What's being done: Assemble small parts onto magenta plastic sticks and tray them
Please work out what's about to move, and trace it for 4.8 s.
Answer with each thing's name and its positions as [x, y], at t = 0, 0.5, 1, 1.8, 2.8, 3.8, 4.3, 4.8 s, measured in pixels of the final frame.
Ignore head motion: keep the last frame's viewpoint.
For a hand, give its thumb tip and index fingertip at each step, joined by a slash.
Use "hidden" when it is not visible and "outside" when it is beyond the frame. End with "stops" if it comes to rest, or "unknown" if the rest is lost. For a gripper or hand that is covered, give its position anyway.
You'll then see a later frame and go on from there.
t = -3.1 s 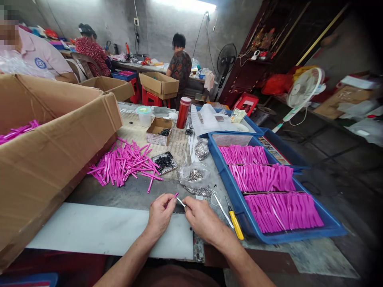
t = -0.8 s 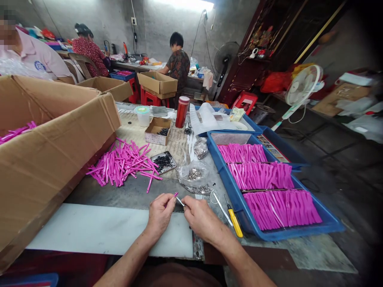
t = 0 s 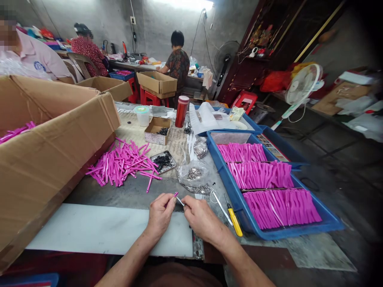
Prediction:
magenta plastic stick: [174, 196] [174, 197] [174, 195] [174, 196] [172, 194] [176, 196] [181, 200] [181, 199]
thin white tool: [182, 203] [182, 204] [182, 204] [182, 204] [191, 203] [216, 214] stops
left hand: [174, 198]/[177, 202] [174, 198]/[177, 203] [174, 198]/[176, 202] [174, 198]/[177, 202] [174, 196]/[175, 195] [178, 201]/[180, 194] [182, 205]/[185, 197] [184, 205]/[187, 197]
right hand: [188, 206]/[181, 208] [188, 206]/[181, 208] [187, 206]/[179, 207] [188, 206]/[179, 208] [194, 206]/[187, 206] [187, 199]/[184, 198] [186, 199]/[184, 202] [186, 196]/[185, 203]

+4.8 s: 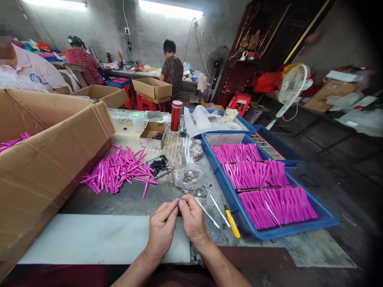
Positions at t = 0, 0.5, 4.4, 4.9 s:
left hand: [179, 210]/[182, 201] [177, 208]/[180, 200] [54, 273]/[66, 259] [144, 195]/[144, 194]

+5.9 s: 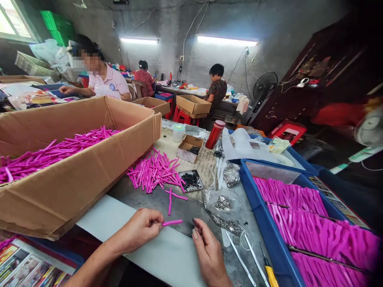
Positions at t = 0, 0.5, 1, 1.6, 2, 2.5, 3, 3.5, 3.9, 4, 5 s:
magenta plastic stick: [169, 223] [186, 216] [173, 193] [173, 194] [174, 195] [174, 195] [174, 195] [172, 198] [171, 198] [171, 198] [174, 195]
left hand: [158, 227]/[161, 235] [188, 217]/[189, 215] [176, 188]/[178, 193] [177, 189]/[177, 194] [177, 189]/[177, 196] [177, 189]/[177, 196] [177, 188]/[177, 197] [178, 188]/[179, 195] [178, 191]/[177, 197] [178, 191]/[176, 198] [180, 194]/[179, 199]
right hand: [195, 233]/[192, 223] [194, 222]/[189, 228] [197, 184]/[194, 186] [193, 185]/[192, 187] [192, 184]/[191, 186] [191, 184]/[189, 186] [191, 181]/[192, 184] [184, 186]/[186, 188] [179, 190]/[180, 191] [179, 190]/[180, 191] [179, 190]/[181, 194]

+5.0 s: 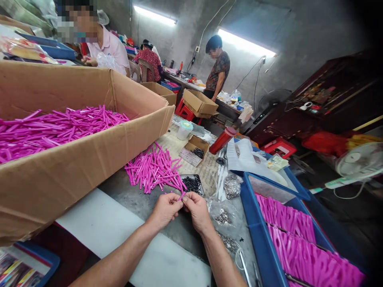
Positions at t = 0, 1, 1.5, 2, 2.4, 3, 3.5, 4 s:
right hand: [183, 197]/[185, 202] [190, 195]/[190, 198] [190, 194]/[190, 199] [189, 193]/[189, 198] [201, 196]/[198, 199] [228, 213]/[223, 216] [222, 216]/[218, 218] [226, 213]/[221, 216]

